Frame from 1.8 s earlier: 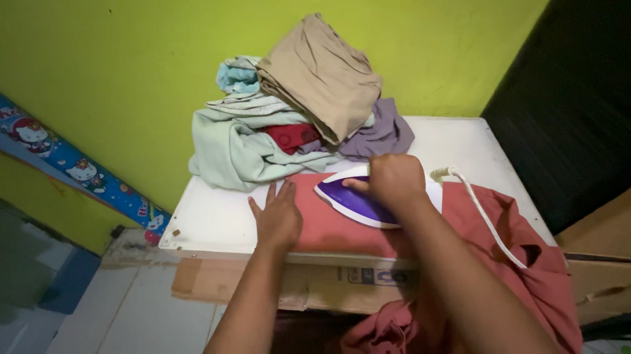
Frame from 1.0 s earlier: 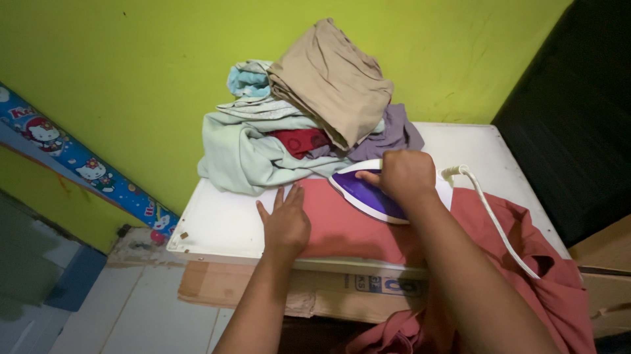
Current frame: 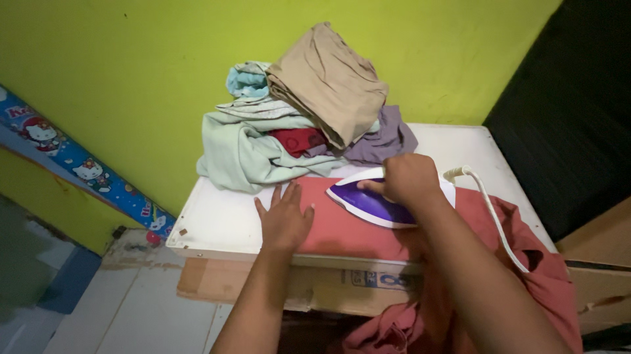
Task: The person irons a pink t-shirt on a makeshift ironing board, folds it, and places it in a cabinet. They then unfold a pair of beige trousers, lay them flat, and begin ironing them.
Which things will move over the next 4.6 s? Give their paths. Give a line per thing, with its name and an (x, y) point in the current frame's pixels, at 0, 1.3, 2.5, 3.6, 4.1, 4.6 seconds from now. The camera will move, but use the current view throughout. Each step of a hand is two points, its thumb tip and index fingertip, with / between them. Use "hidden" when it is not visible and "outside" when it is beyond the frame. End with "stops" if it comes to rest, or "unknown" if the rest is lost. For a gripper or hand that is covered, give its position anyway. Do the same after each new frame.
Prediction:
purple and white iron: (388, 197) (407, 224) (413, 231) (408, 201) (408, 192) (407, 190)
right hand: (360, 190)/(395, 181) (381, 224)/(411, 206) (386, 231)/(418, 214) (381, 194)/(417, 183) (379, 180)/(415, 173) (378, 175)/(416, 172)

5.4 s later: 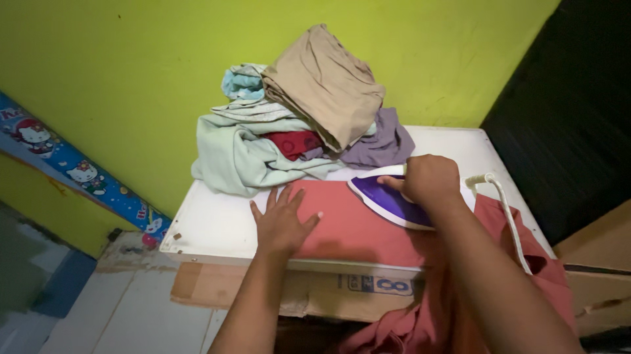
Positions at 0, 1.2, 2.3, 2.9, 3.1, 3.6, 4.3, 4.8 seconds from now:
purple and white iron: (408, 198) (432, 225) (443, 220) (449, 202) (453, 197) (457, 190) stops
right hand: (378, 184)/(417, 180) (402, 217)/(441, 209) (413, 208)/(452, 202) (422, 190)/(458, 183) (425, 185)/(461, 179) (431, 180)/(466, 171) (433, 183)/(467, 175) (432, 188)/(467, 178)

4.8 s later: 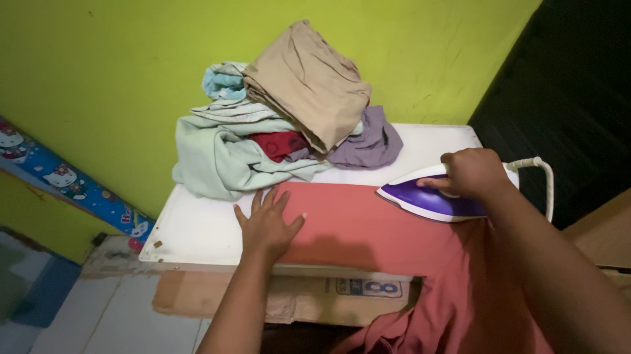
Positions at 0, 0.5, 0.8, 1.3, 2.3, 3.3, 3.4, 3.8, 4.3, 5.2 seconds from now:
purple and white iron: (447, 193) (444, 192) (457, 175) (419, 237) (423, 217) (429, 192) (428, 192) (426, 200) (426, 207) (351, 231)
left hand: (304, 219)/(286, 193) (304, 219)/(286, 193) (304, 218)/(286, 192) (303, 218)/(286, 192) (303, 217)/(286, 191) (303, 218)/(286, 192) (303, 218)/(285, 193) (302, 217)/(286, 192) (288, 203)/(281, 192) (277, 196)/(276, 183)
right hand: (420, 187)/(454, 176) (419, 185)/(456, 174) (430, 173)/(475, 158) (395, 232)/(430, 215) (395, 212)/(430, 197) (401, 183)/(438, 173) (400, 182)/(437, 174) (399, 194)/(435, 182) (399, 200)/(437, 189) (319, 231)/(354, 213)

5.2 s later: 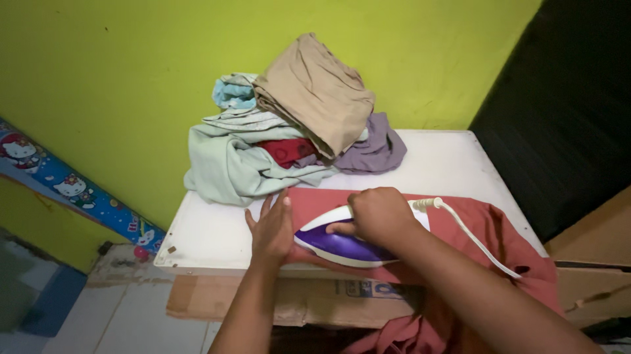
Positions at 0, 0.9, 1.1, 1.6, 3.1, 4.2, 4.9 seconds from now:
purple and white iron: (360, 234) (383, 207) (397, 207) (423, 206) (579, 129) (547, 139) (612, 170)
left hand: (287, 201)/(286, 188) (301, 210)/(284, 193) (301, 209)/(285, 192) (300, 210)/(285, 191) (305, 220)/(295, 198) (301, 218)/(293, 200) (285, 213)/(283, 207)
right hand: (329, 234)/(363, 217) (358, 194)/(395, 191) (368, 194)/(406, 191) (389, 191)/(426, 192) (528, 143)/(542, 129) (516, 155)/(528, 151) (506, 187)/(547, 175)

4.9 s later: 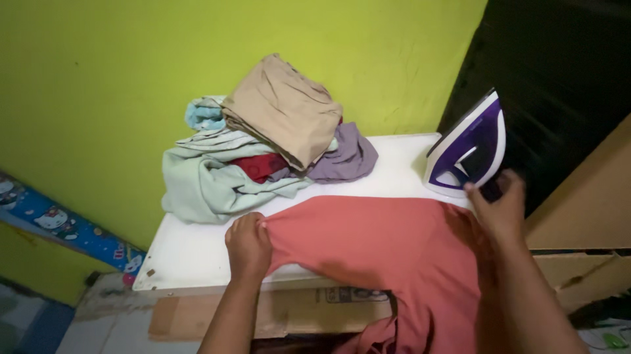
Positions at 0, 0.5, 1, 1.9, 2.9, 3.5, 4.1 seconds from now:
pink t-shirt with bear print: (419, 265) (403, 290) (392, 294) (357, 255) (319, 279) (306, 250) (324, 238)
left hand: (264, 225)/(262, 219) (283, 228)/(276, 209) (325, 229)/(331, 217) (230, 172)/(232, 170) (265, 214)/(281, 199) (231, 209)/(238, 201) (212, 236)/(207, 227)
right hand: (468, 184)/(505, 170) (463, 250)/(450, 235) (391, 295)/(386, 251) (469, 195)/(462, 191) (315, 273)/(298, 255) (456, 201)/(461, 183) (356, 152)/(348, 112)

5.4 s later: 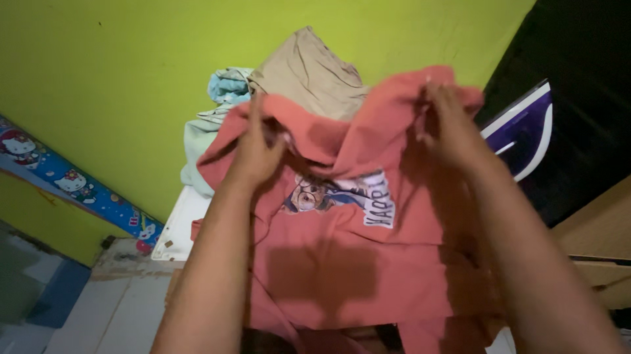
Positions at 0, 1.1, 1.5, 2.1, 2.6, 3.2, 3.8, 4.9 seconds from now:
left hand: (283, 136)/(257, 94) (295, 225)/(289, 197) (326, 310)/(331, 284) (236, 223)/(221, 199) (269, 322)/(276, 280) (113, 215)/(115, 218) (80, 226)/(83, 219) (112, 241)/(124, 209)
right hand: (421, 133)/(429, 79) (435, 270)/(443, 226) (474, 284)/(487, 266) (552, 256)/(561, 244) (497, 285)/(525, 244) (513, 271)/(510, 246) (542, 257)/(559, 221) (606, 250)/(600, 250)

